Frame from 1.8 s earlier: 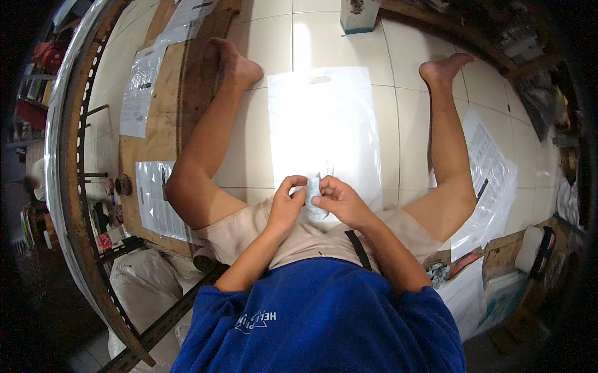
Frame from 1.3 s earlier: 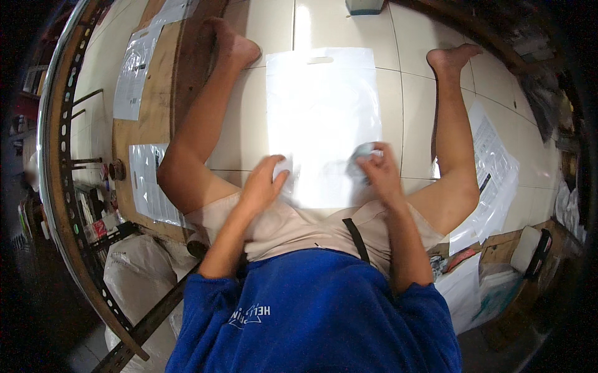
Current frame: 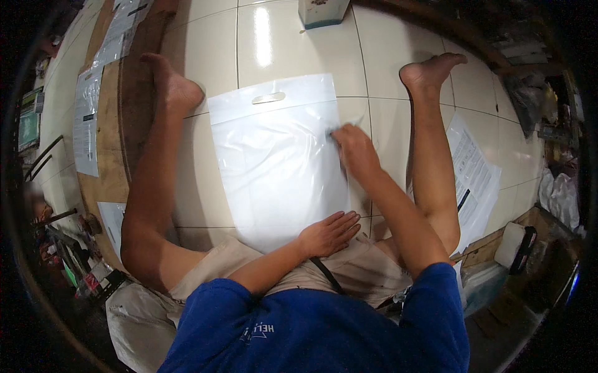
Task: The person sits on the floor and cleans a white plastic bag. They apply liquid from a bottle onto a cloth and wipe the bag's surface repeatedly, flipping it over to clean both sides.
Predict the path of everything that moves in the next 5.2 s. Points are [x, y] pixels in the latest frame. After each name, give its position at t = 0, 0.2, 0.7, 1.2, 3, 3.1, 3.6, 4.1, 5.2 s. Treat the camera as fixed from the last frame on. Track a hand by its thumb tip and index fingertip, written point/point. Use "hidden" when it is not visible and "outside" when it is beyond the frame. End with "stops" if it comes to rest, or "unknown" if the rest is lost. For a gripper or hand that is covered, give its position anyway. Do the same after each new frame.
pale blue face-mask cloth: [335, 134] [335, 101] [325, 121] [336, 102] [366, 105] [367, 105] [372, 113] [383, 122] [345, 155]
plain white plastic bag: [278, 163] [283, 161] [278, 162] [277, 163] [280, 164] [280, 164] [284, 164] [260, 155] [58, 269]
left hand: [347, 245]/[358, 225] [348, 243]/[358, 224] [340, 243]/[356, 226] [326, 200]/[332, 177] [208, 128]/[202, 109] [207, 127]/[203, 109] [222, 113]/[216, 105] [189, 104]/[189, 107] [42, 250]/[35, 228]
right hand: [342, 143]/[336, 137] [342, 105]/[338, 100] [332, 128]/[327, 123] [332, 108]/[331, 98] [371, 98]/[369, 86] [372, 98]/[369, 86] [371, 105]/[367, 94] [383, 118]/[379, 105] [345, 168]/[340, 158]

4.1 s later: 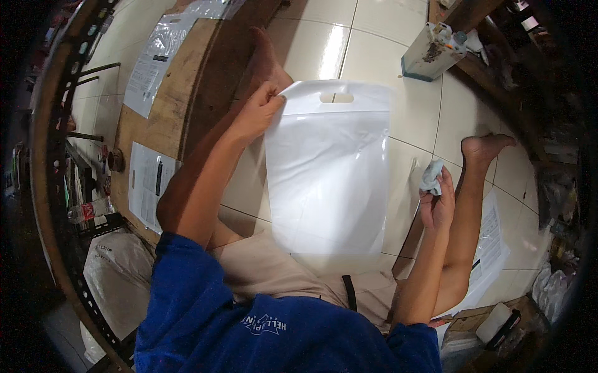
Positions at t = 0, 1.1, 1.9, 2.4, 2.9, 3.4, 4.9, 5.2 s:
pale blue face-mask cloth: [431, 178] [389, 217] hidden hidden hidden hidden [422, 242] [422, 242]
plain white plastic bag: [329, 170] [178, 176] [348, 225] [442, 273] [508, 356] [493, 372] outside outside
left hand: [282, 96]/[280, 99] [94, 159]/[96, 127] [390, 322]/[408, 311] [414, 361]/[470, 309] [477, 234]/[476, 158] [498, 293]/[530, 249] [298, 114]/[301, 98] [242, 84]/[241, 71]
right hand: [439, 175]/[438, 163] [392, 207]/[389, 197] [443, 274]/[443, 226] [478, 304]/[475, 291] unknown

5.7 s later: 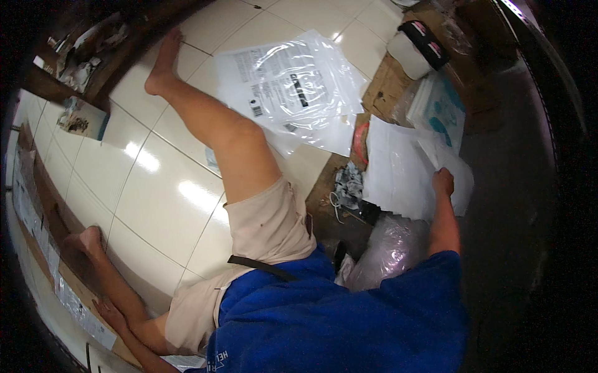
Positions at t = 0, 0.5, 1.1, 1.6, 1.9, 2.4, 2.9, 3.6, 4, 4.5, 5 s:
pale blue face-mask cloth: [211, 159] [211, 159] [211, 159] [211, 159] [211, 159] [211, 159] [211, 159] [211, 159] [211, 159] [246, 140] [311, 144]
printed white plastic bag: [37, 233] [37, 233] [37, 233] [83, 317] [78, 313] [79, 294] [122, 207] [155, 199] [125, 197] [130, 196] [137, 209]
left hand: [104, 298]/[100, 297] [120, 306]/[118, 306] [117, 314]/[119, 313] [125, 337]/[124, 339] [110, 334]/[113, 336] [53, 251]/[50, 244] [175, 190]/[171, 184] [194, 223]/[168, 220] [176, 232]/[156, 226] [186, 238]/[170, 231] [167, 239]/[157, 232]
right hand: [438, 172]/[441, 173] [414, 150]/[418, 150] [262, 87]/[262, 86] [248, 78]/[253, 87] [273, 74]/[271, 81] [272, 94]/[262, 105] [280, 104]/[272, 110] [336, 139]/[332, 134] [374, 168]/[373, 164] [256, 150]/[256, 129] [319, 111]/[306, 115]

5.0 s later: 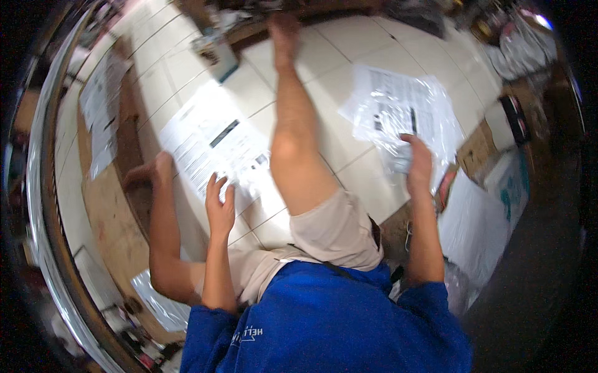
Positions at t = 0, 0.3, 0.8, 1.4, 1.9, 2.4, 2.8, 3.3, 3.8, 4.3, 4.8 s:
pale blue face-mask cloth: [399, 159] [406, 159] [345, 142] [291, 195] [296, 190] [291, 152] [282, 90] [280, 118] [269, 172] [265, 163] [281, 135]
printed white plastic bag: [217, 147] [217, 147] [234, 159] [225, 161] stops
left hand: [229, 188]/[224, 179] [249, 181]/[248, 166] [308, 201]/[294, 178] [272, 210]/[255, 189] [282, 212]/[263, 187] [284, 211]/[264, 185] [287, 212]/[271, 187] [287, 195]/[275, 174] [258, 172]/[262, 170] [247, 166]/[251, 160] [208, 68]/[192, 66]
right hand: [415, 138]/[402, 141] [436, 122]/[422, 125] [342, 141]/[349, 130] [292, 194]/[292, 184] [305, 197]/[298, 193] [292, 157]/[293, 154] [279, 87]/[282, 87] [289, 106]/[278, 104] [265, 169]/[263, 165] [264, 142]/[257, 149] [279, 134]/[278, 128]

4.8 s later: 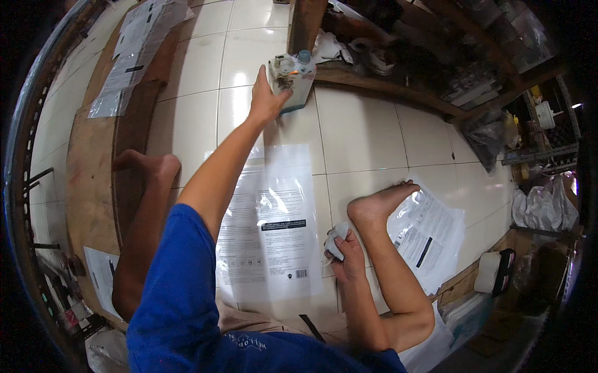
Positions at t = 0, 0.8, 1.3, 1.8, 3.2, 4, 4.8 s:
pale blue face-mask cloth: [336, 240] [314, 243] [300, 249] [301, 250] [278, 251] [311, 212] [359, 237]
stained rectangular solvent bottle: [292, 82] [255, 306] [258, 306] [252, 293] [238, 257] [271, 185] [286, 92]
left hand: [290, 90]/[270, 69] [258, 260]/[274, 227] [261, 260]/[294, 239] [280, 263]/[306, 242] [258, 258]/[283, 241] [249, 194]/[258, 157] [272, 105]/[249, 81]
right hand: [336, 239]/[337, 230] [318, 245]/[318, 232] [304, 245]/[301, 233] [304, 238]/[301, 226] [282, 245]/[277, 231] [318, 215]/[314, 201] [357, 238]/[359, 221]

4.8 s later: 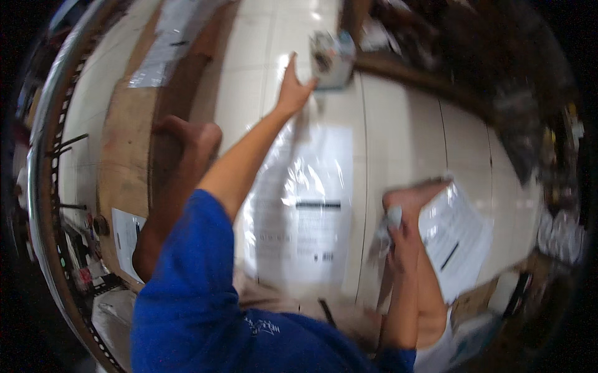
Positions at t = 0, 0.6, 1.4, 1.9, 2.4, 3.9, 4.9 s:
pale blue face-mask cloth: [391, 227] [340, 252] [346, 184] [341, 205] [340, 224] [331, 206] [328, 163]
left hand: [319, 84]/[297, 59] [330, 296]/[342, 279] stops
right hand: [389, 227]/[394, 211] [346, 259]/[342, 249] [350, 193]/[345, 188] [346, 215]/[342, 209] [346, 229]/[340, 223] [336, 216]/[332, 213] [334, 175]/[331, 171]

